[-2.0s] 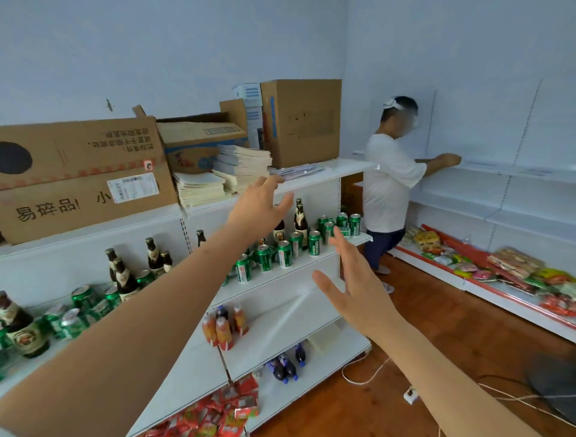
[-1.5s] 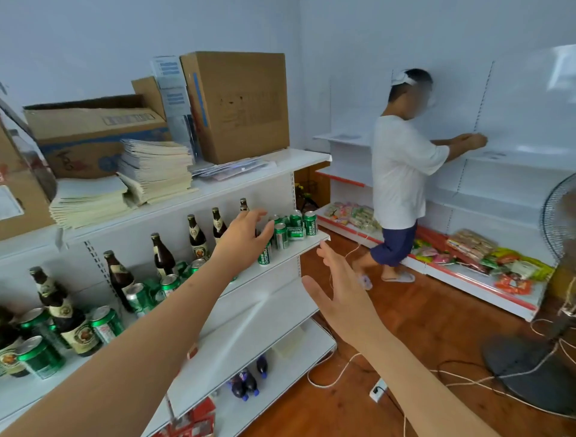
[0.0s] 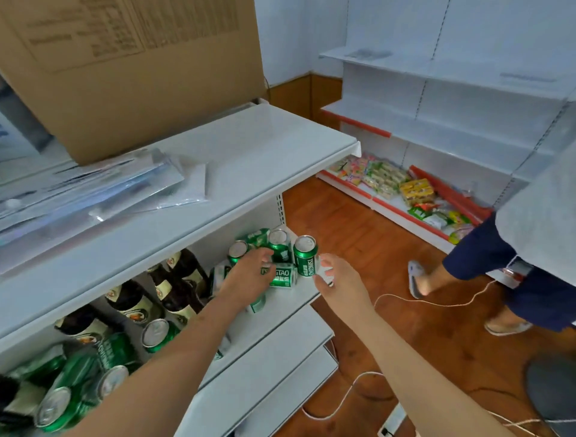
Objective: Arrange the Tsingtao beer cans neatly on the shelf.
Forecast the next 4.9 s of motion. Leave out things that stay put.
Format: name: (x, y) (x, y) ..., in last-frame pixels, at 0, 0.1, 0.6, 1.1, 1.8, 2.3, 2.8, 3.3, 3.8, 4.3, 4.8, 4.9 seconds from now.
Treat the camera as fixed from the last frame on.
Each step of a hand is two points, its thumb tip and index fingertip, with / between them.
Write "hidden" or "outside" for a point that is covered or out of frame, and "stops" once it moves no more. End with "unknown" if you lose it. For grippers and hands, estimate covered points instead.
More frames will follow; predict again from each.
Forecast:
green Tsingtao can: (280, 276) (280, 276) (280, 276) (280, 276) (264, 270) (265, 272) (270, 272) stops
green Tsingtao can: (256, 302) (256, 302) (256, 302) (256, 302) (254, 290) (251, 287) stops
green Tsingtao can: (256, 239) (256, 239) (256, 239) (256, 239) (256, 239) (256, 239) (256, 239) (256, 239) (256, 239) (258, 235) (265, 220) (269, 216)
left hand: (274, 267)/(273, 254) (280, 266)/(278, 251) (279, 253)/(267, 230) (287, 245)/(272, 228) (248, 263)/(247, 259) (247, 272)/(243, 267) (255, 277)/(244, 266) (236, 238)/(228, 233) (243, 235)/(236, 241) (256, 236)/(243, 236) (255, 233)/(240, 225) (252, 236)/(235, 230)
right hand: (315, 275)/(317, 255) (311, 265)/(315, 245) (297, 262)/(302, 234) (301, 266)/(305, 241) (271, 274)/(267, 253) (266, 288)/(269, 258) (270, 283)/(275, 257) (276, 207)/(277, 211) (271, 223)/(273, 228) (266, 228)/(269, 231) (258, 209)/(270, 206) (257, 212)/(272, 204)

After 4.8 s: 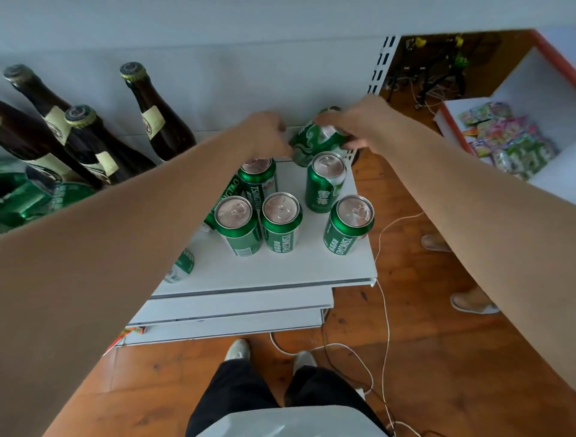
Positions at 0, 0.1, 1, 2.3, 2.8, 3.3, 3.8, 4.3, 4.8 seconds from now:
green Tsingtao can: (225, 196) (225, 196) (225, 196) (190, 213) (197, 198) (197, 192) stops
green Tsingtao can: (179, 266) (179, 266) (179, 266) (167, 248) (161, 249) (174, 237) (147, 246) stops
green Tsingtao can: (68, 196) (68, 196) (68, 196) (68, 196) (68, 196) (68, 196) (68, 196) (68, 196) (50, 206)
left hand: (293, 151)/(282, 129) (287, 153)/(270, 132) (189, 170)/(185, 158) (156, 235)/(148, 211) (157, 228)/(146, 238) (149, 226)/(142, 231) outside outside outside
right hand: (317, 117)/(339, 120) (312, 119)/(344, 120) (269, 107)/(286, 85) (181, 207)/(209, 193) (208, 169)/(208, 167) (168, 129)/(182, 141) outside outside (40, 213)/(77, 195)

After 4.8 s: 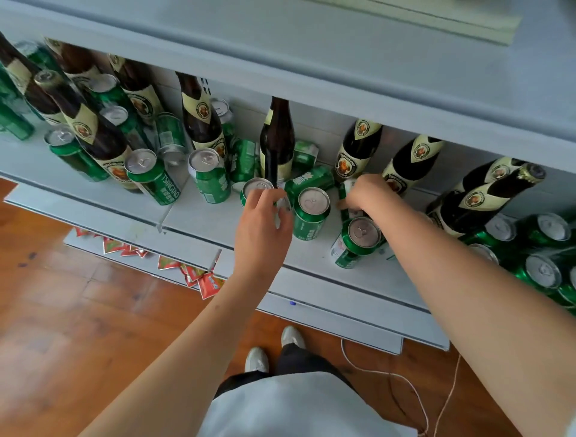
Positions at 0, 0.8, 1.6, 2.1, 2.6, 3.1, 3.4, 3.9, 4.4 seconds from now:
green Tsingtao can: (257, 195) (257, 195) (263, 195) (262, 196) (265, 195) (282, 199) (278, 208) stops
green Tsingtao can: (309, 180) (309, 180) (298, 187) (296, 193) (308, 177) (312, 178) hidden hidden hidden
green Tsingtao can: (243, 161) (243, 161) (243, 161) (243, 161) (243, 161) (243, 161) (243, 161) (241, 177) (235, 172)
left hand: (283, 206)/(285, 195) (328, 193)/(312, 192) (265, 196)/(265, 182) (259, 210)/(257, 183) (273, 203)/(260, 175) (295, 205)/(279, 178) (221, 196)/(203, 176) (215, 215)/(201, 195) (238, 204)/(227, 196)
right hand: (336, 200)/(356, 192) (344, 216)/(362, 190) (314, 187)/(297, 170) (306, 193)/(298, 188) (307, 198)/(310, 154) (311, 190)/(320, 164) (237, 163)/(244, 148) (246, 181)/(244, 158) (230, 164)/(242, 160)

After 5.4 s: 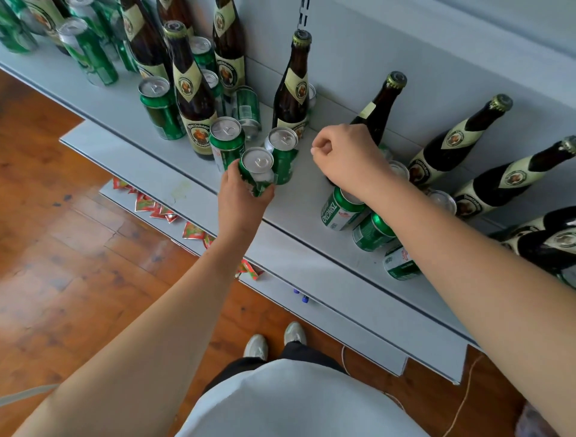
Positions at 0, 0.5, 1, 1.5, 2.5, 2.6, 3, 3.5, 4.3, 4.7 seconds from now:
brown beer bottle: (373, 117) (373, 117) (353, 116) (339, 110) (336, 113) stops
green Tsingtao can: (378, 153) (378, 153) (366, 154) (360, 147) (365, 151) stops
green Tsingtao can: (247, 111) (247, 111) (247, 111) (247, 111) (247, 111) (247, 111) (247, 111) (247, 111) (251, 113) (250, 94)
left hand: (274, 186)/(245, 162) (362, 154)/(341, 125) (362, 147)/(337, 124) (349, 144)/(330, 157) (354, 163)/(357, 170) (356, 162)/(358, 168) (308, 124)/(317, 115) (188, 116)/(169, 91) (206, 108)/(187, 84) (207, 108)/(189, 82)
right hand: (315, 144)/(316, 149) (410, 141)/(403, 136) (369, 157)/(387, 150) (362, 163)/(390, 158) (359, 164)/(369, 124) (363, 161)/(373, 128) (386, 98)/(381, 106) (231, 91)/(245, 82) (232, 107)/(256, 99) (232, 96)/(266, 76)

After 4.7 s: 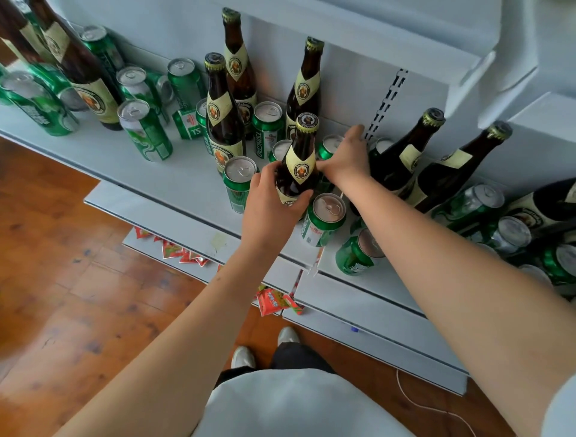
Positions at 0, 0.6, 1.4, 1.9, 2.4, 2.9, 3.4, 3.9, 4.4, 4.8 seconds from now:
green Tsingtao can: (360, 251) (360, 251) (401, 254) (366, 244) hidden hidden hidden hidden hidden hidden
green Tsingtao can: (239, 182) (239, 182) (256, 176) (247, 167) stops
green Tsingtao can: (145, 131) (145, 131) (145, 131) (145, 131) (145, 131) (147, 124) (146, 126) (141, 126) (161, 135) (159, 137)
green Tsingtao can: (188, 123) (188, 123) (188, 123) (188, 123) (188, 123) (203, 106) (197, 103) (172, 110) stops
left hand: (309, 189)/(282, 161) (300, 192)/(276, 154) (268, 193)/(243, 167) (213, 189)/(191, 161) (107, 146)/(83, 114) (157, 141)/(142, 121) (153, 147)/(142, 121) (150, 147)/(141, 120) (164, 160)/(161, 127) (62, 73)/(40, 52)
right hand: (312, 160)/(346, 136) (323, 161)/(346, 139) (399, 251)/(428, 236) (270, 139)/(275, 118) (132, 120)/(133, 71) (189, 128)/(174, 106) (188, 126)/(174, 105) (168, 114)/(177, 93) (149, 52)/(165, 52) (99, 43)/(107, 50)

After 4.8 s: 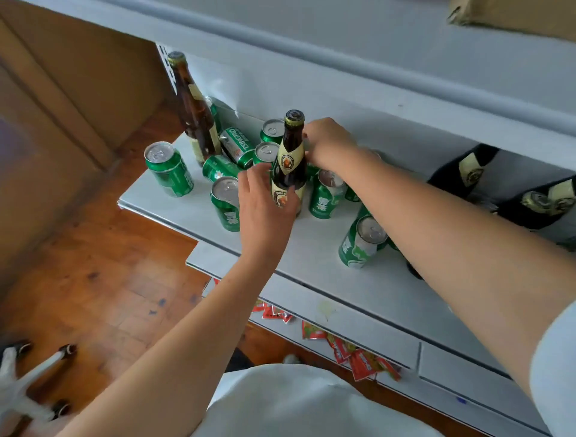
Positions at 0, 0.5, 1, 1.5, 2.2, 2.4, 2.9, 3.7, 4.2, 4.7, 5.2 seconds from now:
green Tsingtao can: (311, 168) (311, 166) (312, 164) (316, 156) stops
green Tsingtao can: (168, 169) (168, 169) (168, 169) (168, 169) (167, 163) (167, 150) stops
green Tsingtao can: (220, 168) (220, 168) (220, 168) (220, 168) (220, 168) (220, 168) (222, 172) (184, 174) stops
green Tsingtao can: (228, 203) (228, 203) (228, 203) (228, 203) (185, 205) (172, 201) (112, 167) stops
left hand: (291, 189)/(269, 168) (292, 187)/(270, 169) (284, 187)/(260, 154) (217, 181)/(199, 160) (173, 171)/(161, 144) (170, 155)/(159, 128) (146, 173)/(148, 156) (192, 192)/(182, 164) (180, 189)/(171, 167) stops
right hand: (306, 147)/(309, 152) (294, 191)/(298, 177) (311, 175)/(316, 146) (341, 102)/(347, 132) (215, 208)/(222, 182) (218, 212)/(224, 181) (227, 182)/(238, 173) (159, 186)/(184, 158) (228, 165)/(243, 144) (226, 164)/(245, 137) (230, 154)/(240, 130)

